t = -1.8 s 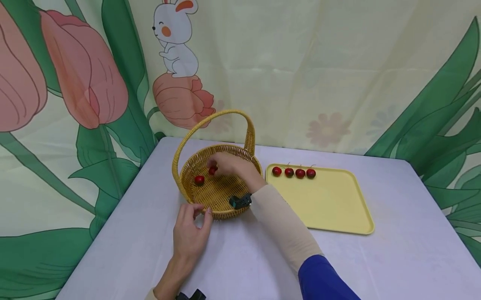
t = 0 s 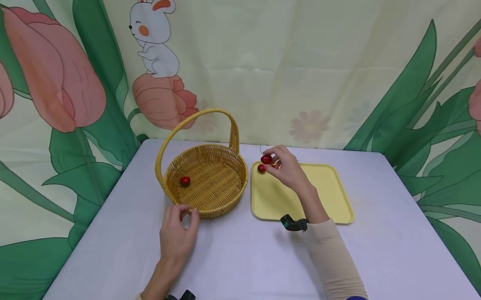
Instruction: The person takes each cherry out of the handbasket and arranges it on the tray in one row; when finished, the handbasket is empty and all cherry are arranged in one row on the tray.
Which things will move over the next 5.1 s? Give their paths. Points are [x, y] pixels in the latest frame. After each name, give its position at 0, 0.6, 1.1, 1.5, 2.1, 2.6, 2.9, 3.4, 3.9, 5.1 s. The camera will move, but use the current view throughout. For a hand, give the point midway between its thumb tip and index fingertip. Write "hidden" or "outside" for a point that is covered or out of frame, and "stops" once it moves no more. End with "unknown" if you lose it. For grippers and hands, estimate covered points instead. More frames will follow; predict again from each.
red cherry: [266, 159] [285, 160] [296, 162] [301, 167] [305, 170] [305, 170] [306, 169] hidden hidden [304, 170]
right hand: [267, 161] [286, 161] [298, 162] [303, 166] [308, 169] [308, 169] [309, 168] [307, 161] [281, 143] [204, 147]

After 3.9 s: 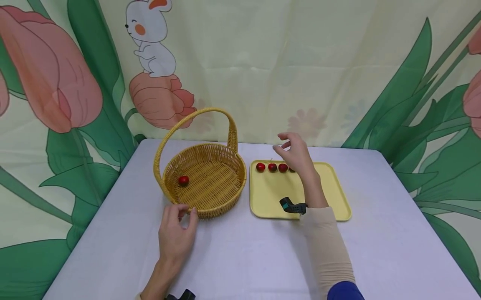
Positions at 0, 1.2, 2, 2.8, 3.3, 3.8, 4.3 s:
red cherry: [183, 181] [183, 181] [183, 181] [182, 180] [186, 181] [190, 174] [218, 166]
right hand: [279, 141] [203, 147] [183, 171] [184, 184] [189, 184] [193, 176] [222, 169]

